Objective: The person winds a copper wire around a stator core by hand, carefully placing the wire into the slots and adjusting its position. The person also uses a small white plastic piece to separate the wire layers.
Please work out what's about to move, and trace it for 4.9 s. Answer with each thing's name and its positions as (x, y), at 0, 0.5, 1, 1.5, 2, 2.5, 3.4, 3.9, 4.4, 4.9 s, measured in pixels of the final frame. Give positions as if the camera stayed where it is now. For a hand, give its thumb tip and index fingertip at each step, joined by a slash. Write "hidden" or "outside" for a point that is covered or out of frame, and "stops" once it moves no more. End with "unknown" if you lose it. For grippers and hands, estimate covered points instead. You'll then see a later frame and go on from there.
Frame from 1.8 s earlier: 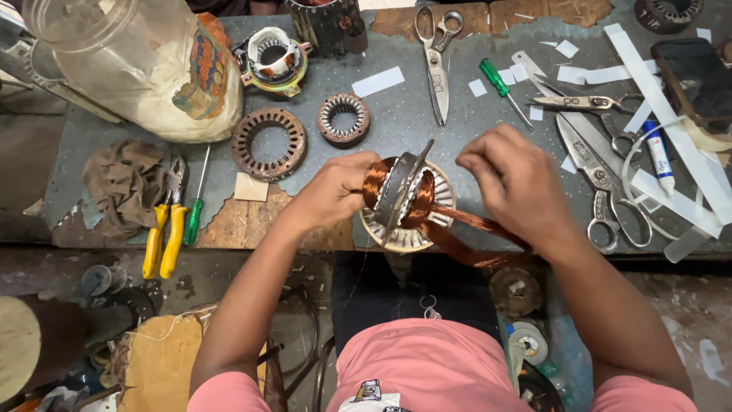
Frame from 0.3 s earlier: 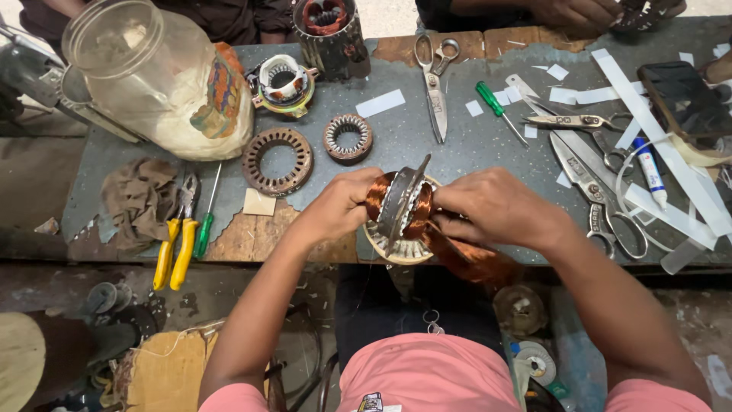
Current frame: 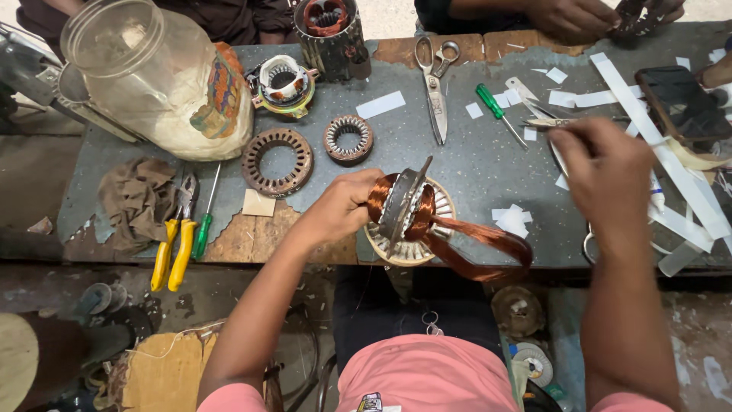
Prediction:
copper wire coil loop: (480, 248) (444, 229) (453, 268) (446, 273) (446, 272) (443, 277) (446, 270) (452, 272) (474, 242) (474, 242)
left hand: (375, 209)/(396, 201) (377, 210)/(386, 199) (377, 203)/(382, 193) (376, 203)/(378, 189) (373, 202)/(375, 186) (374, 200)/(374, 191) (373, 199)/(373, 189) (374, 202)/(375, 187) (337, 195)/(341, 178) (405, 317)/(404, 300)
right hand: (555, 130)/(559, 130) (435, 230)/(436, 221) (434, 218)/(440, 208) (436, 214)/(445, 203) (440, 214)/(446, 205) (439, 219)/(444, 213) (443, 220)/(443, 208) (446, 213)/(450, 203) (525, 231)/(523, 215) (491, 273)/(499, 261)

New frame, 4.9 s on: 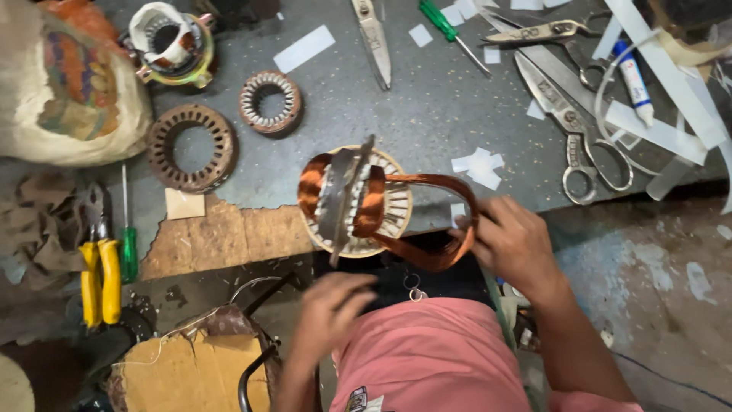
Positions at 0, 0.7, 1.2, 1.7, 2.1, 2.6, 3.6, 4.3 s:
stator core with copper windings: (343, 198) (343, 198) (343, 198) (334, 187) (343, 188) (338, 198) (316, 210) (325, 215)
copper wire coil loop: (428, 221) (428, 221) (428, 221) (412, 245) (422, 248) (430, 237) (412, 261) (417, 266)
small white plastic piece: (457, 213) (405, 296) (410, 233) hidden hidden hidden hidden hidden
left hand: (370, 297)/(367, 278) (399, 309)/(402, 286) (185, 263)/(182, 272) (300, 174)/(306, 154) (316, 168)/(320, 150) (268, 225)/(297, 212) (267, 218)/(282, 203) (299, 233)/(296, 215)
right hand: (458, 235)/(466, 219) (417, 305)/(420, 287) (428, 235)/(432, 235) (383, 187)/(386, 180) (391, 173)/(391, 161) (433, 193)/(418, 171) (393, 213)/(379, 199) (392, 209)/(386, 197)

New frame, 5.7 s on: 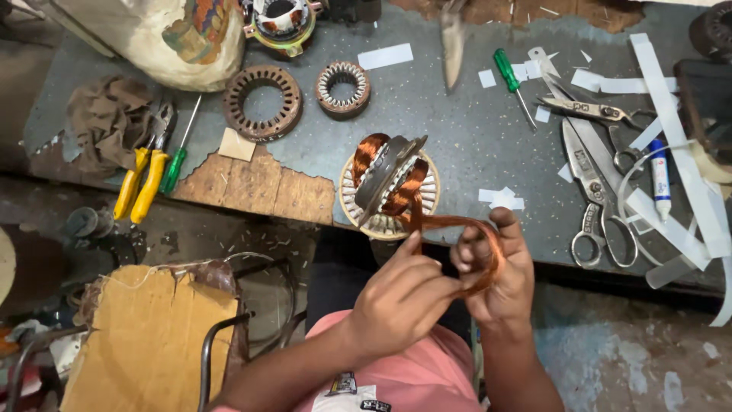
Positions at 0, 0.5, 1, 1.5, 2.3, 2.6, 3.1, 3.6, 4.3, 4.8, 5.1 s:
stator core with copper windings: (387, 175) (387, 175) (387, 175) (387, 175) (400, 161) (389, 172) (387, 171) (389, 178) (388, 178) (388, 173) (380, 174)
copper wire coil loop: (469, 246) (450, 256) (403, 228) (458, 209) (469, 172) (444, 182) (433, 178) (425, 182) (428, 184) (424, 177) (417, 179)
left hand: (451, 292)/(457, 280) (426, 294)/(427, 268) (363, 254)/(369, 227) (375, 194)/(345, 86) (382, 213)/(369, 120) (366, 220)/(356, 137) (352, 169)/(366, 154) (370, 187)/(372, 180) (374, 188)/(378, 179) (350, 180)/(365, 167) (345, 177)/(361, 171)
right hand: (480, 251)/(491, 232) (415, 289)/(409, 261) (397, 280)/(395, 253) (474, 257)/(463, 258) (506, 233)/(500, 214) (442, 226)/(443, 211) (418, 207)/(425, 197) (407, 211)/(414, 206) (406, 211)/(412, 208) (405, 205)/(412, 196) (399, 211)/(407, 199)

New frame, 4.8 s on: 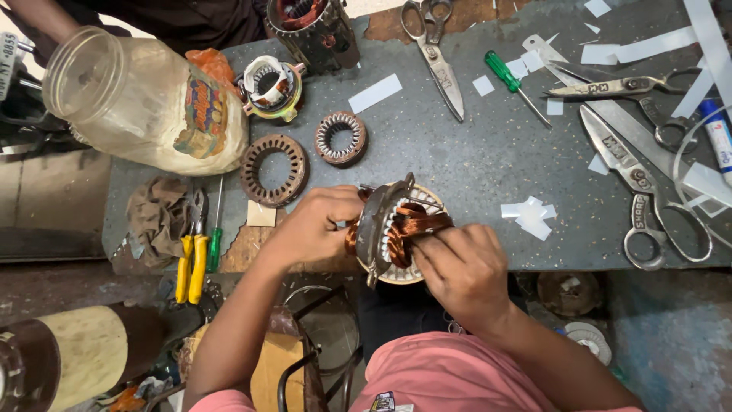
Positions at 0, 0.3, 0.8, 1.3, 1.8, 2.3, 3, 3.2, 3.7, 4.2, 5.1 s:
copper wire coil loop: (424, 222) (419, 224) (414, 229) (408, 230) (411, 229) (410, 228) (405, 230) (408, 230) (426, 229) stops
small white plastic piece: hidden hidden hidden hidden hidden hidden hidden hidden (509, 233) (496, 276) (444, 254)
left hand: (358, 234)/(369, 218) (354, 231)/(368, 221) (337, 238)/(351, 230) (346, 264)/(350, 230) (346, 267)/(350, 226) (341, 251)/(353, 220) (347, 261)/(356, 223) (346, 261)/(358, 221) (361, 259)/(368, 219) (357, 245)/(370, 220) (357, 238)/(368, 224)
right hand: (415, 250)/(419, 240) (412, 256)/(415, 244) (414, 252)/(423, 241) (409, 254)/(415, 242) (411, 257)/(417, 241) (413, 250)/(420, 240) (407, 258)/(410, 246) (422, 272)/(414, 254) (497, 267)/(503, 234) (507, 276)/(503, 269) (463, 268)/(453, 250)

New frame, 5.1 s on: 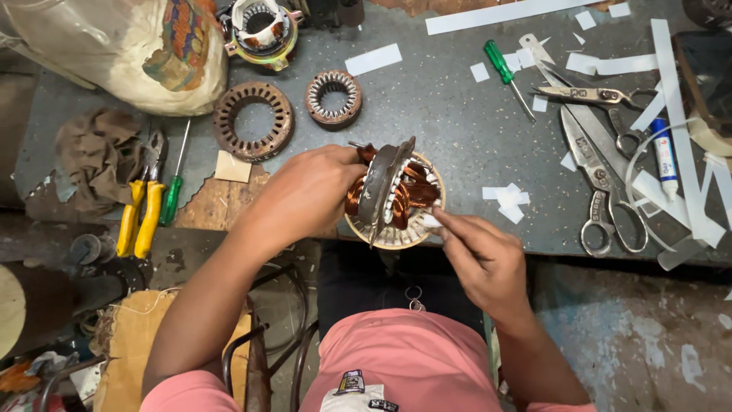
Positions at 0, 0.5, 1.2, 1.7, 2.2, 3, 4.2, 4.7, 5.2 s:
stator core with copper windings: (385, 191) (390, 182) (398, 179) (393, 187) (397, 194) (407, 180) (402, 182) (416, 182) (413, 181)
copper wire coil loop: (421, 191) (415, 189) (423, 189) (415, 185) (415, 184) (411, 172) (408, 180) (418, 179) (419, 179)
left hand: (344, 193)/(357, 180) (344, 200)/(354, 179) (338, 198)/(357, 170) (347, 197)/(376, 170) (364, 182)/(375, 164) (352, 183)/(366, 165) (349, 181)/(358, 161) (356, 186)/(367, 170) (336, 179)/(335, 172)
right hand: (447, 236)/(440, 216) (413, 213)/(418, 203) (417, 214)/(429, 205) (420, 193)/(423, 184) (420, 197)/(421, 185) (425, 194)/(424, 176) (420, 187)/(428, 181) (422, 186)/(433, 181) (424, 187)/(434, 184)

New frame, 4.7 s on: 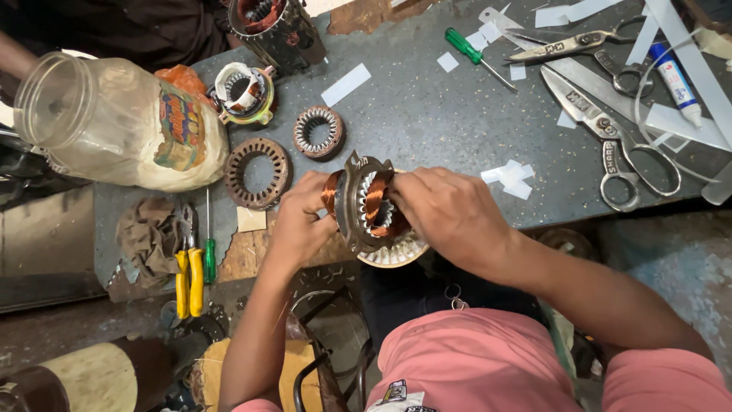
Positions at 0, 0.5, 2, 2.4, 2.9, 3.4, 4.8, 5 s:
stator core with copper windings: (363, 203) (361, 202) (355, 203) (356, 200) (352, 197) (352, 197) (343, 216) (351, 211)
copper wire coil loop: (375, 196) (371, 197) (365, 198) (366, 196) (362, 191) (362, 191) (335, 221) (340, 222)
small white plastic piece: hidden hidden hidden hidden (450, 195) (474, 215) hidden hidden
left hand: (344, 212)/(348, 194) (325, 210)/(321, 205) (333, 193)/(340, 175) (329, 205)/(339, 191) (293, 209)/(290, 191) (398, 300)/(400, 290) (331, 202)/(328, 183) (343, 200)/(345, 179)
right hand: (395, 197)/(402, 190) (397, 198)/(402, 193) (391, 201)/(391, 188) (392, 197)/(397, 188) (451, 207)/(446, 189) (472, 246)/(479, 223) (394, 206)/(391, 201) (394, 206)/(394, 203)

